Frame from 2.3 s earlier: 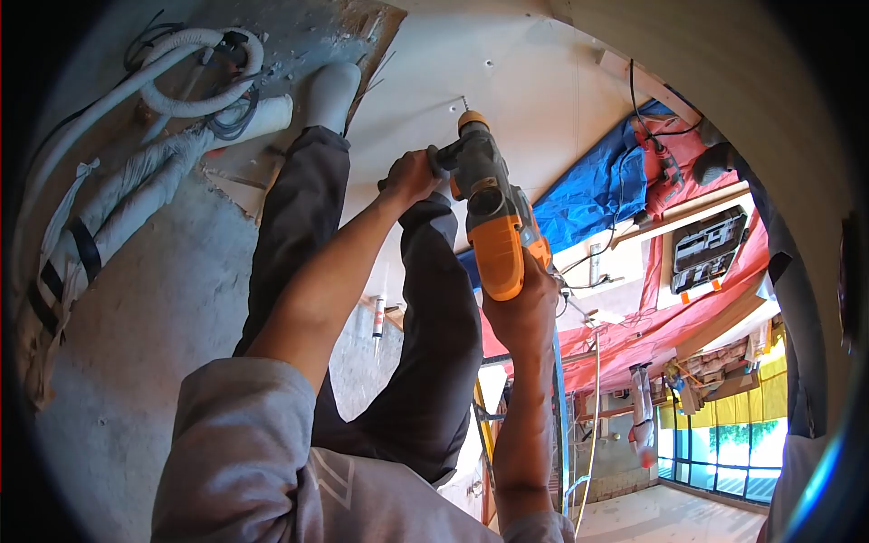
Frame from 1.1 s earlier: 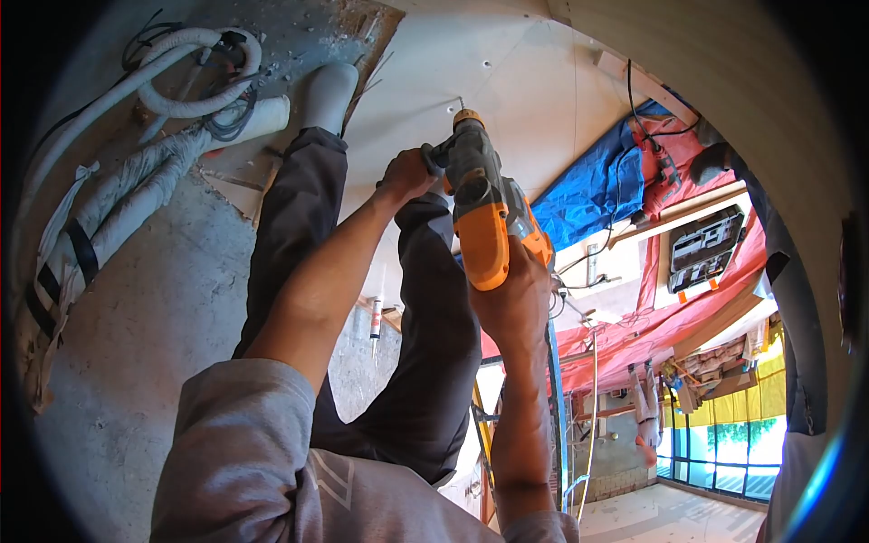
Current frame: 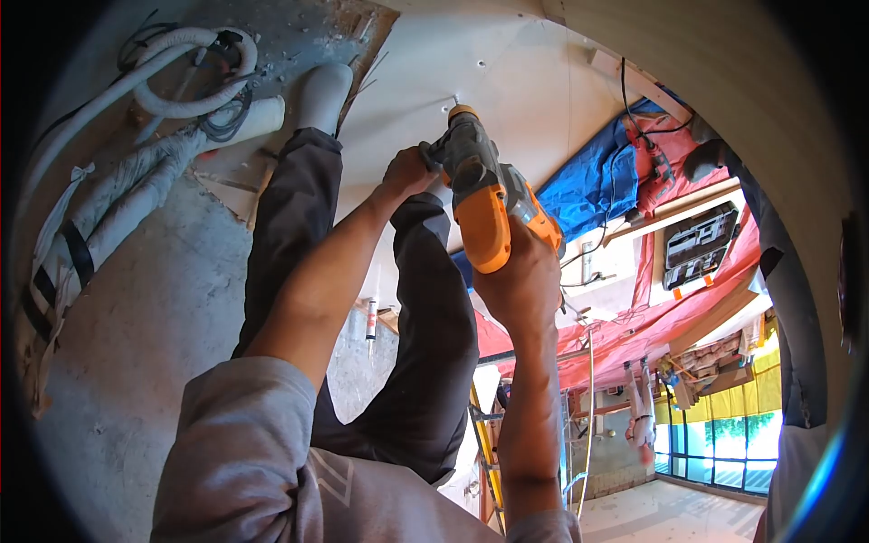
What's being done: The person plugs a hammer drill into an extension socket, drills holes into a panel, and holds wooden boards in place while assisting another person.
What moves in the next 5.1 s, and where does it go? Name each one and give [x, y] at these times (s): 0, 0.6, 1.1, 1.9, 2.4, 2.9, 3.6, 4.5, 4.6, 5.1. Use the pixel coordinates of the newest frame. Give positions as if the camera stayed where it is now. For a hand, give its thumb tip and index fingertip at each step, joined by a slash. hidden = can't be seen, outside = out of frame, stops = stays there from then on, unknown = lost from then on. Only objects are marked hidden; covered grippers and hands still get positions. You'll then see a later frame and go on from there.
orange and grey hammer drill: [482, 190] [482, 189] [481, 186] [482, 185] [484, 190] [494, 234] [566, 170] [593, 102] [594, 101] [605, 89]
left hand: [437, 168]/[425, 161] [439, 167]/[428, 162] [438, 163]/[426, 159] [440, 165]/[429, 163] [440, 167]/[429, 164] [441, 204]/[429, 200] [489, 133]/[481, 114] [506, 82]/[498, 71] [507, 81]/[498, 70] [500, 69]/[491, 59]
right hand: [485, 245]/[497, 238] [488, 245]/[496, 233] [485, 239]/[495, 233] [482, 247]/[492, 228] [485, 254]/[493, 234] [502, 323]/[513, 297] [575, 274]/[599, 236] [616, 173]/[631, 148] [620, 177]/[631, 145] [618, 134]/[633, 118]

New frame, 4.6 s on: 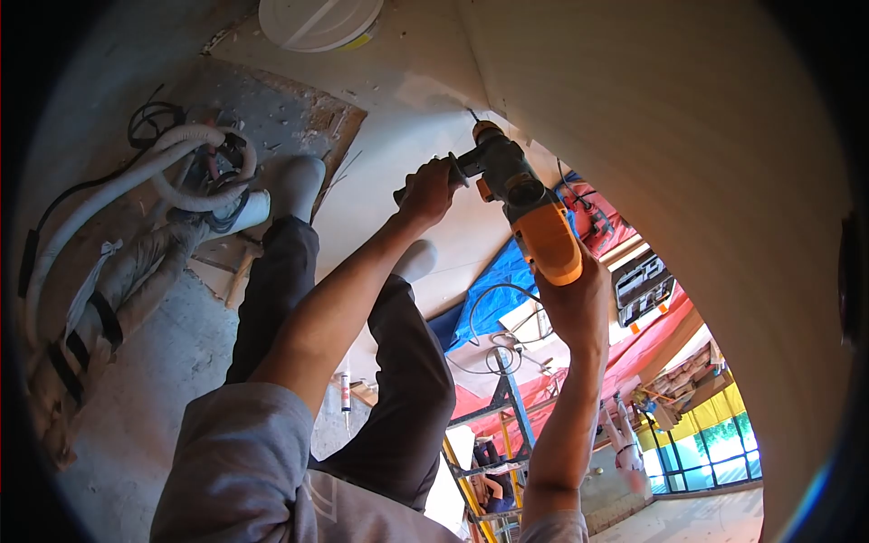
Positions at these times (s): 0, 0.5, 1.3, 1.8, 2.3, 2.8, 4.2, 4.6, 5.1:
orange and grey hammer drill: [527, 200] [536, 189] [534, 163] [535, 164] [531, 158] stops
left hand: [459, 182]/[452, 172] [453, 172]/[445, 163] [445, 154]/[444, 152] stops
right hand: [544, 265]/[552, 240] [540, 235]/[553, 218] [542, 203]/[559, 192] [545, 204]/[561, 190] [535, 191]/[550, 173] [538, 188]/[554, 176] [532, 188]/[548, 182] [530, 187]/[544, 174] [531, 188]/[546, 173]

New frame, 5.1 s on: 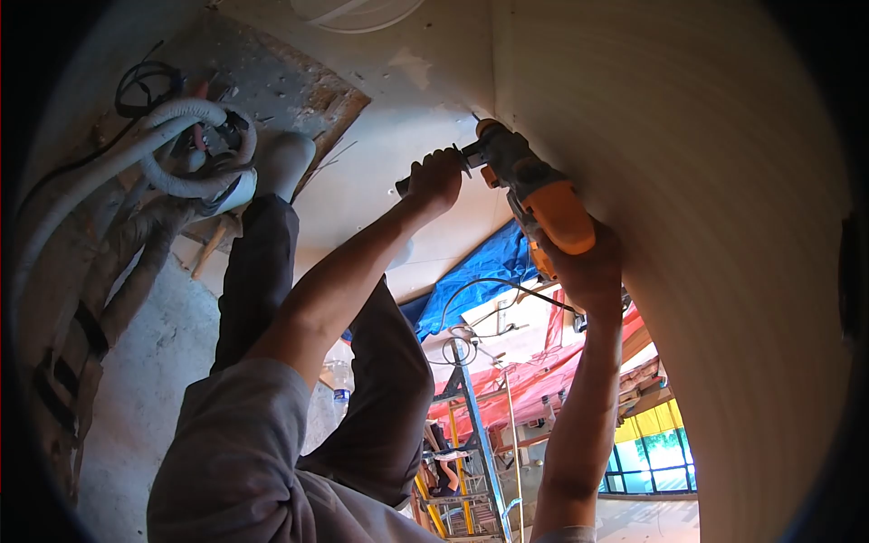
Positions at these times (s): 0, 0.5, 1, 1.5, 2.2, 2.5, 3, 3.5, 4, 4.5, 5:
orange and grey hammer drill: [536, 185] [535, 185] [536, 187] [547, 263] [474, 423] [472, 451] [435, 475] [426, 465] [448, 420] [439, 406] [417, 425]
left hand: [452, 167]/[449, 164] [452, 173]/[447, 164] [452, 170]/[450, 165] [465, 223]/[463, 212] [225, 432]/[211, 423] [251, 504]/[238, 498] [261, 483]/[255, 477] [291, 466]/[287, 459] [288, 461]/[285, 453] [292, 461]/[291, 456] [281, 457]/[279, 454]
right hand: [541, 231]/[556, 218] [538, 232]/[552, 217] [537, 231]/[553, 227] [554, 339]/[568, 321] [474, 446]/[482, 435] [472, 467]/[481, 455] [440, 484]/[443, 479] [429, 475]/[432, 470] [453, 432]/[455, 427] [441, 425]/[445, 418] [421, 443]/[422, 438]

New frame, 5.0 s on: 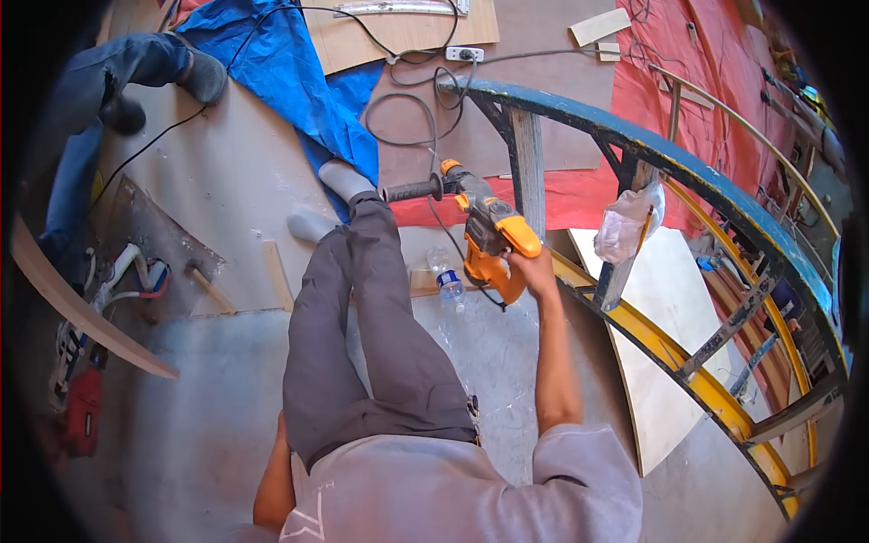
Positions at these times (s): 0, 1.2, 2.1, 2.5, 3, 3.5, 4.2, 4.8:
orange and grey hammer drill: [489, 231] [499, 188] stops
short curved plywood strip: [170, 7] [170, 7] [170, 7] [170, 7] [170, 7] [170, 7] [170, 7] [163, 23]
left hand: [296, 408]/[302, 405] [320, 398]/[327, 397] [371, 402]/[370, 397] [394, 392]/[392, 386] [375, 406]/[376, 398] [321, 403]/[323, 397] [280, 198]/[278, 194] [283, 168]/[285, 168]
right hand: [508, 255]/[507, 245] [526, 179]/[541, 164] [346, 240]/[335, 207] [379, 315]/[365, 284] [388, 301]/[382, 260] [463, 227]/[485, 197] outside outside

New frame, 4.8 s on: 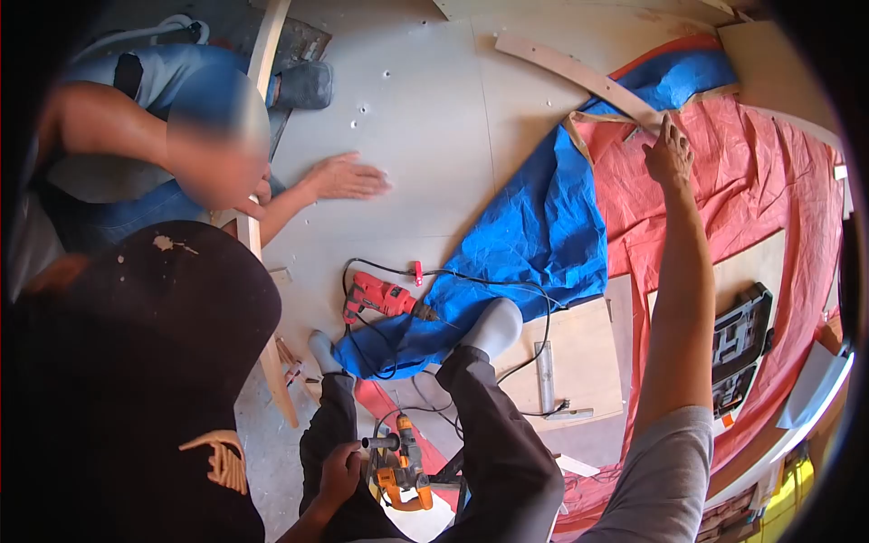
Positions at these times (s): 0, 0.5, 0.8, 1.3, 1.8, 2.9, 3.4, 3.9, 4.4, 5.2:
short curved plywood strip: [584, 76] [598, 88] [483, 82] [469, 60] [397, 146] [325, 260] [350, 210] [368, 169] [432, 97] [448, 100]
red corded drill: [382, 297] [382, 297] [382, 297] [382, 297] [382, 297] [382, 297] [382, 297] [382, 295] [386, 297] [386, 326]
left hand: [356, 455]/[357, 447] [361, 451]/[363, 443] [359, 455]/[361, 446] [367, 454]/[370, 446] [356, 455]/[360, 449] [341, 455]/[344, 447] [359, 426]/[361, 419] [378, 305]/[348, 274] [375, 308]/[349, 264] [371, 342]/[355, 316]
right hand: [647, 147]/[664, 117] [653, 188]/[656, 176] [545, 158]/[549, 149] [501, 115]/[504, 89] [463, 173]/[456, 153] [379, 251]/[372, 241] [427, 197]/[403, 187] [448, 178]/[425, 160] [501, 152]/[492, 125] [485, 154]/[496, 130]

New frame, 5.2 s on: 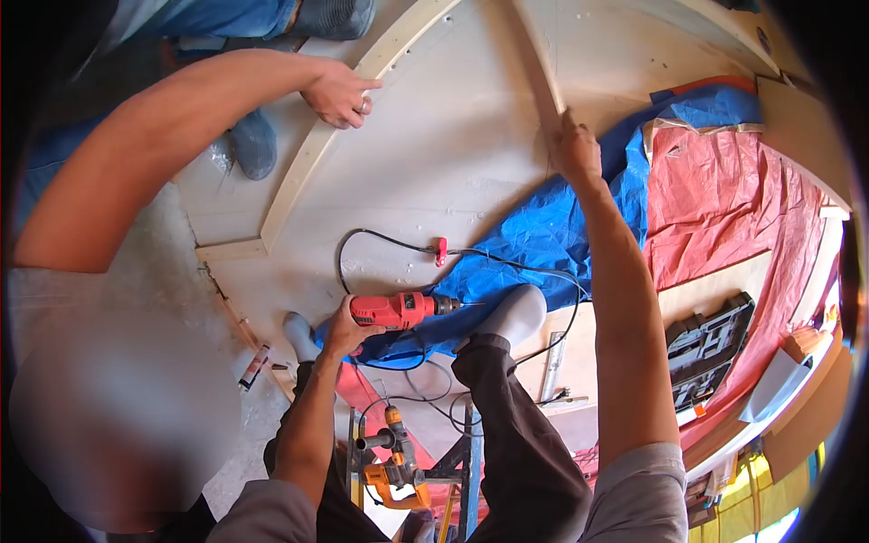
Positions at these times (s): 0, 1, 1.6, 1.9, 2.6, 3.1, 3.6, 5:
short curved plywood strip: [539, 65] [332, 230] [320, 240] [364, 264] [491, 174] [603, 152] [744, 291] outside
red corded drill: [394, 311] [406, 336] [413, 343] [420, 356] [422, 380] [421, 384] [440, 391] hidden
left hand: [384, 331]/[361, 300] [390, 360]/[372, 337] [395, 369]/[380, 343] [408, 385]/[389, 364] [422, 420]/[397, 400] [429, 428]/[399, 406] [459, 456]/[420, 437] [236, 456]/[242, 446]
right hand: [554, 132]/[568, 111] [418, 228]/[404, 214] [397, 225]/[380, 213] [435, 244]/[422, 234] [547, 240]/[543, 217] [572, 245]/[574, 245] [679, 328]/[682, 330] [307, 483]/[315, 468]

